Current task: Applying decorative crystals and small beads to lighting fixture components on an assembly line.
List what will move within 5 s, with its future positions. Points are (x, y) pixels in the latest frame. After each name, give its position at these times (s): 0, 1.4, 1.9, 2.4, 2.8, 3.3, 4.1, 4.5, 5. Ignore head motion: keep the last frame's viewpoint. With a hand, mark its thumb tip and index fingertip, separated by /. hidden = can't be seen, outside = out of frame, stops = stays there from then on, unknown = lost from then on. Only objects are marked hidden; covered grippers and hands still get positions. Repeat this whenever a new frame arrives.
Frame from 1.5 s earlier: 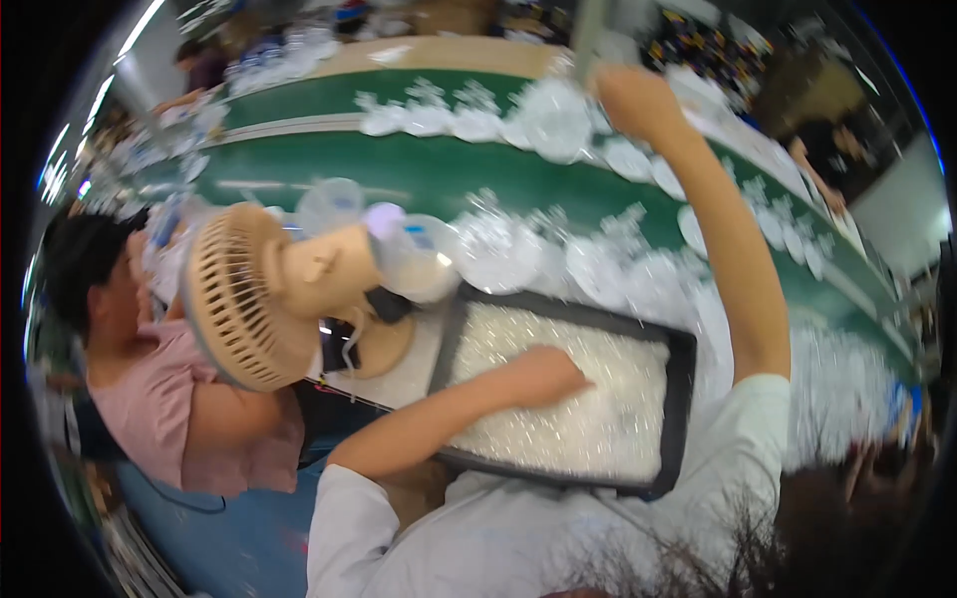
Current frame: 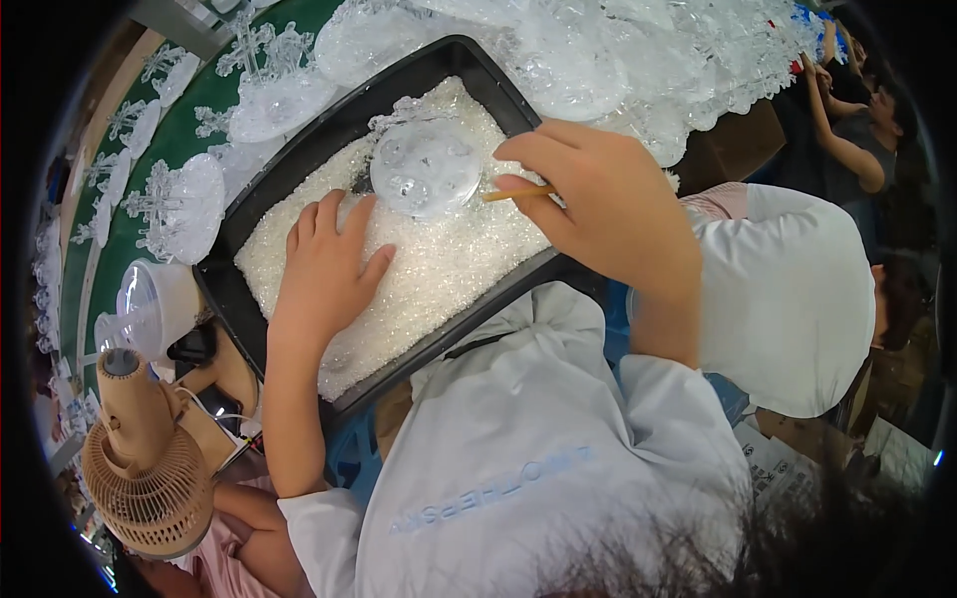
clear cross ornament on round base: (426, 164) (426, 164) (426, 164) (426, 164) (422, 170) (455, 178) (426, 201) (432, 175) (415, 167)
thin yellow brush: (516, 193) (577, 301) (651, 298) (570, 205) (471, 116) (510, 128) (437, 190) (525, 132) (532, 209)
left hand: (381, 250)/(365, 198) (361, 244)/(351, 196) (363, 244)/(350, 198) (365, 244)/(347, 198) (381, 284)/(345, 214) (397, 294)/(367, 216) (398, 248)/(381, 199) (355, 219)/(347, 175) (320, 217)/(327, 150)
right hand: (513, 187)/(513, 164) (607, 316)/(561, 301) (612, 301)/(573, 268) (605, 346)/(549, 333) (419, 132)/(399, 103) (501, 188)/(460, 153) (431, 186)/(396, 156) (469, 142)/(446, 139) (488, 168)/(466, 162)

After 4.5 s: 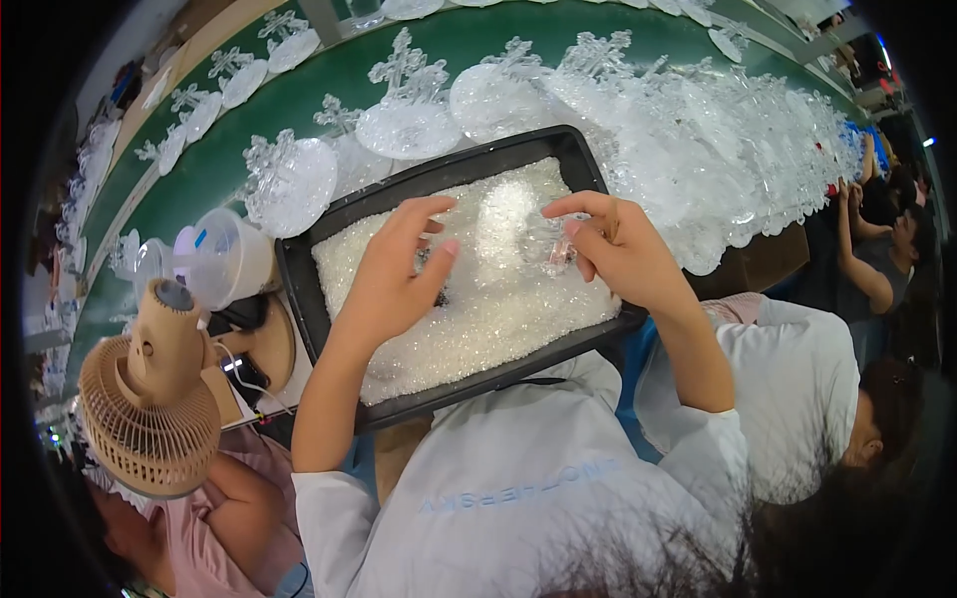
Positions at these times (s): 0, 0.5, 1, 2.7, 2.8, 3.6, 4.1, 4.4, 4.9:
clear cross ornament on round base: (520, 239) (506, 227) (503, 237) (467, 250) (466, 251) (462, 296) (520, 266) (575, 71) outside
thin yellow brush: (612, 232) (598, 292) (594, 303) (609, 242) (604, 248) (554, 267) (656, 268) hidden hidden
left hand: (461, 258)/(460, 218) (451, 251)/(455, 193) (421, 250)/(447, 189) (372, 202)/(450, 209) (380, 202)/(454, 213) (387, 204)/(470, 240) (410, 195)/(475, 228) (464, 248)/(464, 243) (467, 258)/(463, 253)
right hand: (569, 228)/(549, 218) (574, 250)/(557, 240) (561, 271)/(543, 265) (558, 238)/(522, 229) (552, 243)/(522, 231) (517, 271)/(511, 242) (592, 220)/(590, 203) outside outside

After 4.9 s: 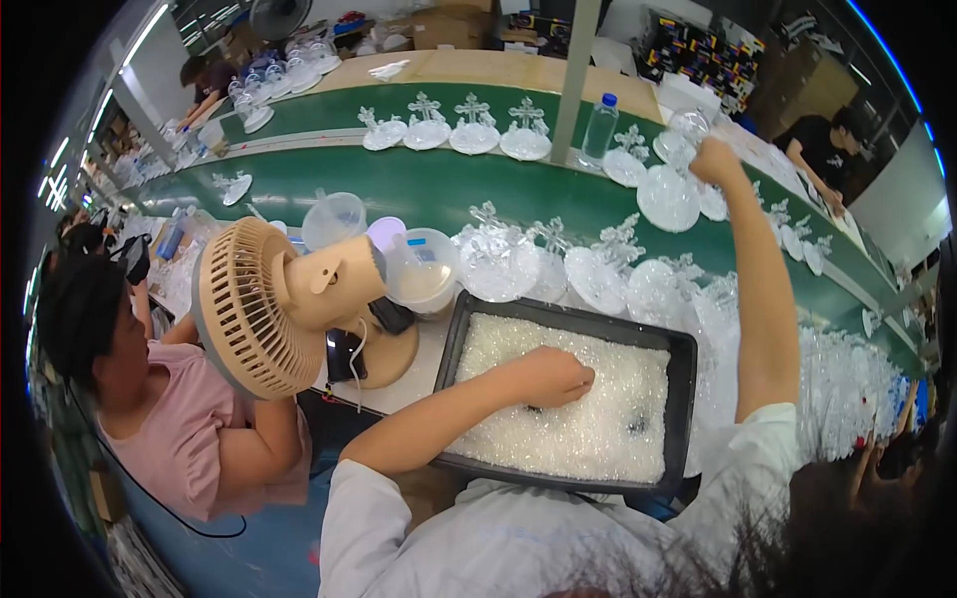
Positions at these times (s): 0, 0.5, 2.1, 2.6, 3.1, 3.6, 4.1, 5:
clear cross ornament on round base: (670, 194) (665, 231) (764, 261) stops
left hand: (582, 391)/(578, 386) (586, 385)/(567, 383) (456, 516)/(463, 509) outside (576, 456)/(601, 445) (606, 403)/(600, 396) (483, 343)/(458, 280) (459, 334)/(439, 278)
right hand: (699, 161)/(706, 158) (691, 196)/(694, 200) unknown

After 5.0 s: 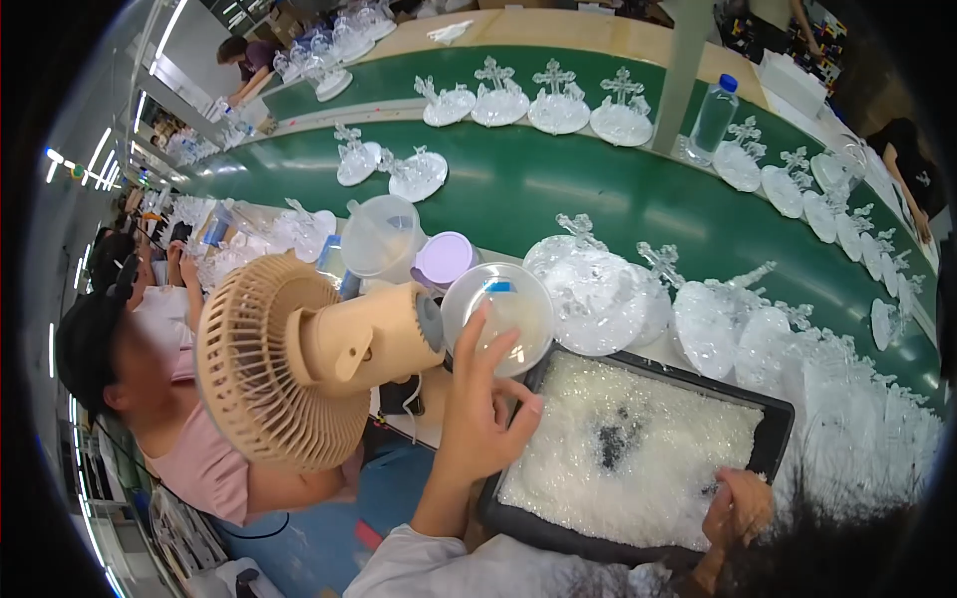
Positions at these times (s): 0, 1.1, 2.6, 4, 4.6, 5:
clear cross ornament on round base: (417, 175) (417, 175) (417, 175) (620, 225) (641, 182) outside
clear drink cup with straw and blue tape: (498, 318) (500, 354) (499, 341) (489, 311) stops
left hand: (533, 401)/(513, 331) (529, 423)/(533, 393) (527, 411)/(542, 391) (677, 448)/(695, 426) (674, 450)/(686, 436) (639, 450)/(656, 424)
right hand: (726, 488)/(725, 474) (762, 492)/(753, 493) (742, 507)/(742, 490) (618, 207)/(625, 184) (677, 146)/(680, 136) (859, 398)/(859, 389)

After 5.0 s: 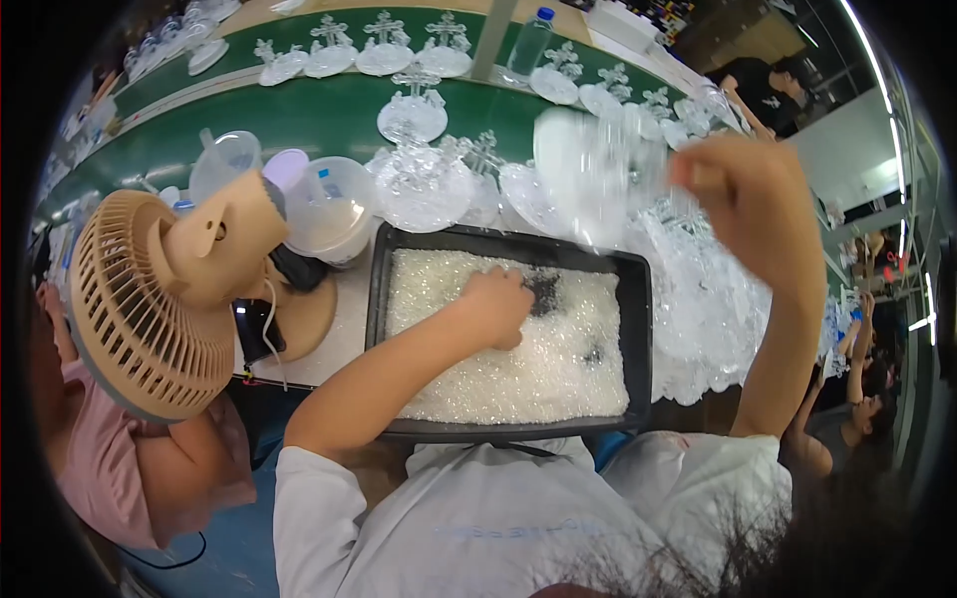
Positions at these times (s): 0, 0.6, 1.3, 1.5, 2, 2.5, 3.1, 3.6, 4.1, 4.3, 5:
clear cross ornament on round base: (591, 176) (584, 328) (592, 348) (590, 347) (590, 331) (578, 334) (582, 316) (588, 331) (747, 165) (678, 74) (720, 200)
left hand: (506, 330)/(515, 305) (537, 343)/(547, 297) (561, 376)/(577, 319) (538, 357)/(543, 307) (563, 316)/(561, 270) (581, 292)/(586, 259) (601, 323)/(612, 266) (593, 341)/(600, 290) (569, 297)/(586, 280) (572, 337)/(585, 327) (545, 338)/(554, 327)
right hand: (691, 173)/(686, 163) (604, 341)/(604, 312) (595, 346)/(606, 321) (603, 335)/(607, 313) (617, 347)/(622, 326) (623, 367)/(630, 358) (630, 362)/(633, 349) (625, 353)/(631, 343) (759, 213)/(769, 206) (672, 84)/(669, 67) (653, 166)/(645, 145)

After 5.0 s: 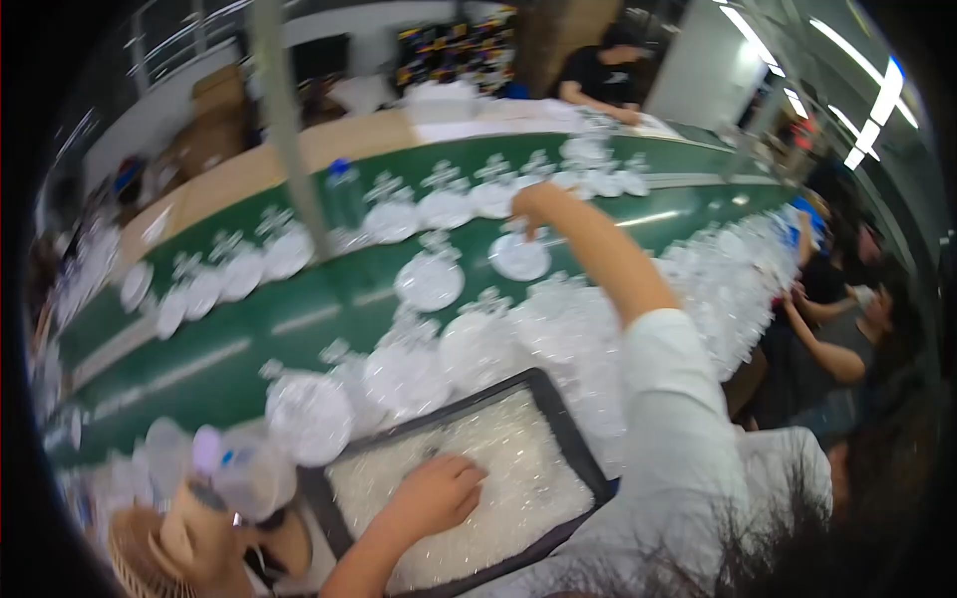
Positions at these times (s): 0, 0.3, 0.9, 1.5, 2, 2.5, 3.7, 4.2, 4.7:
clear cross ornament on round base: (519, 254) (531, 221) (557, 417) (516, 479) (527, 479) (510, 497) (532, 463) (534, 459) (521, 447)
thin yellow brush: hidden hidden hidden (550, 454) (573, 454) (600, 467) hidden hidden hidden
left hand: (477, 493)/(481, 479) (460, 481)/(468, 464) (499, 464)/(511, 423) (459, 496)/(452, 459) (483, 528)/(468, 469) (498, 533)/(488, 475) (498, 490)/(495, 454) (499, 523)/(485, 451) (496, 533)/(467, 448)
right hand: (521, 242)/(506, 223) (534, 193)/(535, 192) (573, 354)/(579, 342) (524, 456)/(526, 447) (555, 501)/(532, 470) (525, 509)/(521, 479) (565, 458)/(547, 464) (569, 463)/(553, 434) (574, 457)/(559, 428)

